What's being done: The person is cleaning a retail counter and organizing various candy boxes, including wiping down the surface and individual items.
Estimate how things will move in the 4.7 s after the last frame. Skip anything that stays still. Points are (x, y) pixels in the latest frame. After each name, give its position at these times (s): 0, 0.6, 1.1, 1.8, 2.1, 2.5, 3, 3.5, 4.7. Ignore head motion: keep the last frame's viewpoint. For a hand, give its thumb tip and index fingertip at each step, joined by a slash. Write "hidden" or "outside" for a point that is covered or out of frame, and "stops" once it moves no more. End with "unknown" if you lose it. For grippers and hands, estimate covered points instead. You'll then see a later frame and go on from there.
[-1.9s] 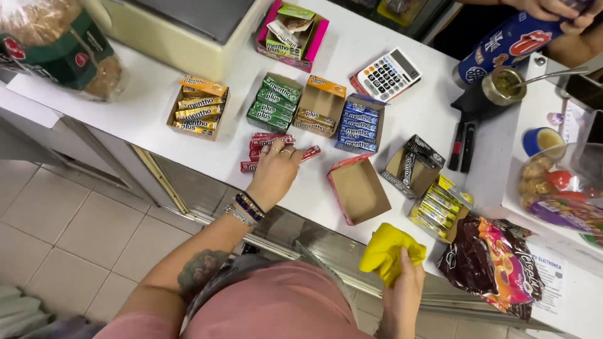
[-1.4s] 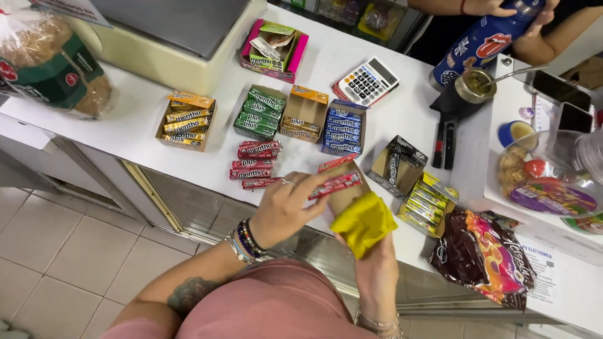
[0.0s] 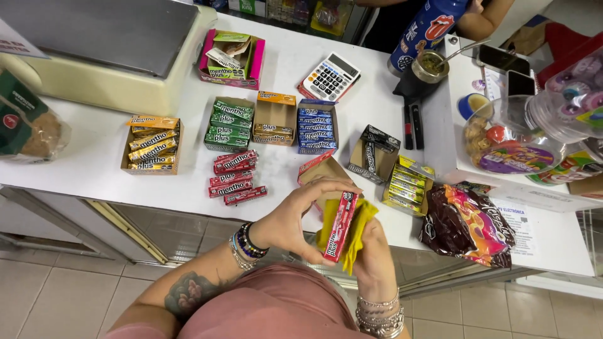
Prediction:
yellow cleaning cloth: (352, 234) (348, 237) (387, 243) (347, 240) (379, 235) (359, 226) (388, 231) (318, 234) (280, 254)
red Mentho Plus candy roll: (340, 226) (334, 235) (341, 197) (344, 200) (337, 202) (339, 203) (334, 203) stops
red Mentho Plus candy roll: (245, 196) (245, 196) (245, 196) (245, 196) (245, 196) (245, 196) (247, 195) (249, 195) (280, 216)
left hand: (334, 266)/(353, 189) (323, 272)/(347, 204) (341, 203)/(344, 189) (343, 201)/(342, 198) (328, 193)/(325, 198) (327, 211)/(327, 208) (257, 196)/(269, 188) (239, 208)/(235, 199) (273, 256)/(288, 182)
right hand: (366, 216)/(335, 210) (358, 214)/(342, 218) (395, 232)/(389, 234) (347, 230)/(342, 229) (376, 228)/(369, 225) (358, 218)/(352, 219) (404, 227)/(385, 208) (331, 225)/(323, 217) (291, 242)/(276, 224)

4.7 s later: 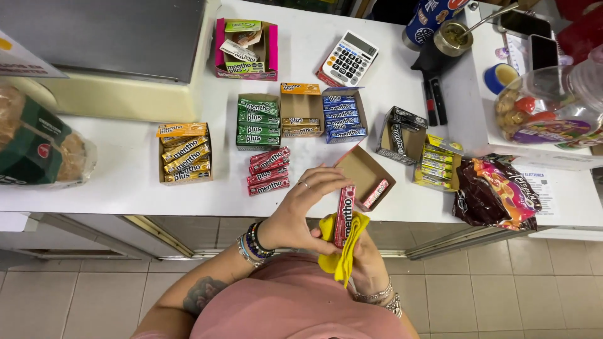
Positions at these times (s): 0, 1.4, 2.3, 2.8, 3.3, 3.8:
yellow cleaning cloth: (344, 250) (391, 223) (393, 235) (353, 238) (365, 233) (373, 246)
red Mentho Plus candy roll: (345, 216) (362, 182) (373, 182) stops
red Mentho Plus candy roll: (269, 186) (269, 186) (269, 186) (278, 193) (375, 210) (382, 223)
left hand: (343, 254)/(352, 183) (356, 188)/(371, 167) (258, 201)/(252, 185) (267, 205)/(264, 193) (351, 243)/(358, 221) (378, 261)/(399, 213)
right hand: (356, 238)/(331, 220) (387, 213)/(381, 205) (399, 224)/(379, 218) (361, 229)/(343, 225) (359, 232)/(357, 218) (366, 243)/(368, 236)

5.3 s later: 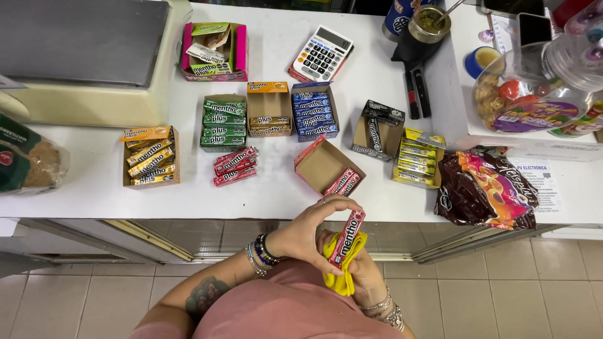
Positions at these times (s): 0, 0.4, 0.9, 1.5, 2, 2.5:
yellow cleaning cloth: (343, 265) (361, 240) (355, 229) (349, 226) (368, 214) (384, 197)
red Mentho Plus candy roll: (347, 238) (332, 190) (330, 176) stops
left hand: (340, 278)/(359, 213) (334, 224)/(338, 167) (326, 178)/(335, 168) (319, 171)/(331, 166) (314, 180)/(317, 170) (215, 193)/(212, 181)
right hand: (353, 263)/(332, 248) (358, 236)/(353, 233) (348, 220)/(348, 199) (342, 218)/(344, 196) (366, 209)/(366, 201) (412, 179)/(418, 183)

